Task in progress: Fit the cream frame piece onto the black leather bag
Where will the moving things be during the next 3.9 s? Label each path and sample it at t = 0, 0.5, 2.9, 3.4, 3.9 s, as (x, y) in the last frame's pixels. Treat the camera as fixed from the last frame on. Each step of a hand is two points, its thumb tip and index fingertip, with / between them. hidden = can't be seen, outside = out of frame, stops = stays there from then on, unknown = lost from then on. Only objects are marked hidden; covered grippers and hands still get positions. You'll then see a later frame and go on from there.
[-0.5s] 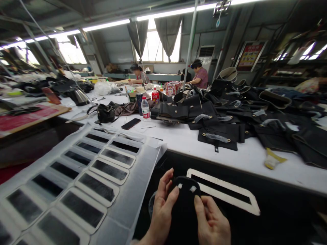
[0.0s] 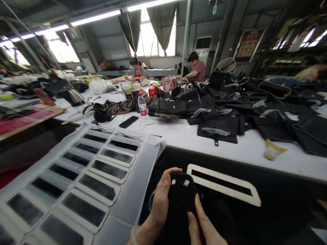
black leather bag with studded base: (180, 210) (182, 206) (196, 222) (195, 220) (190, 210)
left hand: (168, 173)/(179, 171) (163, 173)/(184, 172) (199, 198)/(195, 189) (186, 176)/(195, 181) (185, 177)/(192, 181)

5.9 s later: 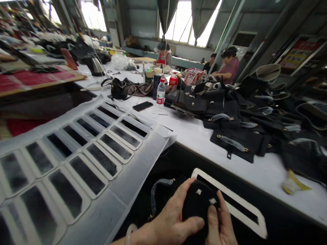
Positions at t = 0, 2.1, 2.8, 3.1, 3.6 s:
black leather bag with studded base: (195, 211) (196, 219) (194, 216) (191, 218) (191, 216)
left hand: (200, 226)/(195, 180) (191, 175)/(205, 183) (207, 210)/(205, 182) (200, 204)/(200, 181) (197, 195)/(196, 180)

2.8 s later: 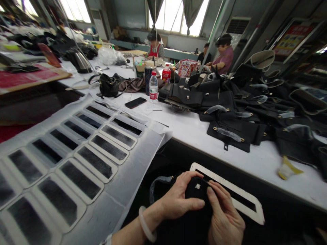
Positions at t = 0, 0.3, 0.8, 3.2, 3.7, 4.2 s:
black leather bag with studded base: (193, 214) (190, 216) (190, 214) (196, 229) (192, 228) (187, 227)
left hand: (206, 208)/(203, 178) (198, 201)/(198, 177) (195, 192)/(194, 177) (147, 232)/(157, 198) (191, 222)/(192, 197) (184, 213)/(187, 206)
right hand: (209, 189)/(211, 185) (214, 192)/(212, 185) (196, 207)/(201, 203) (236, 235)/(231, 204) (202, 223)/(199, 210) (200, 226)/(189, 214)

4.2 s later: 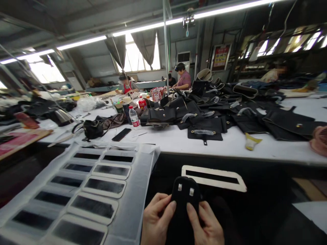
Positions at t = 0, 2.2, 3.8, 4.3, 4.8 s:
black leather bag with studded base: (182, 212) (181, 213) (192, 221) (192, 232) (187, 228)
left hand: (176, 201)/(180, 197) (167, 181)/(181, 180) (174, 187)/(198, 203) (177, 186)/(198, 201) (169, 183)/(194, 194)
right hand: (189, 205)/(183, 204) (187, 201)/(193, 178) unknown

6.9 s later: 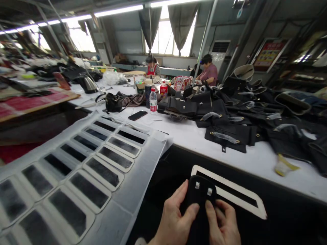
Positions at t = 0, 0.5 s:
left hand: (197, 205)/(193, 179) (196, 195)/(200, 187)

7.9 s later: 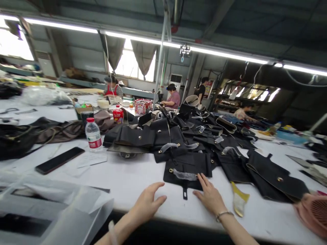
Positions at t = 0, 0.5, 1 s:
flat black leather bag with wrapped handle: (186, 171) (188, 168) (188, 157)
left hand: (165, 195)/(165, 183) (175, 182)/(169, 168) (181, 172)/(181, 166)
right hand: (198, 189)/(198, 174) (199, 177)/(188, 170) (199, 158)/(198, 159)

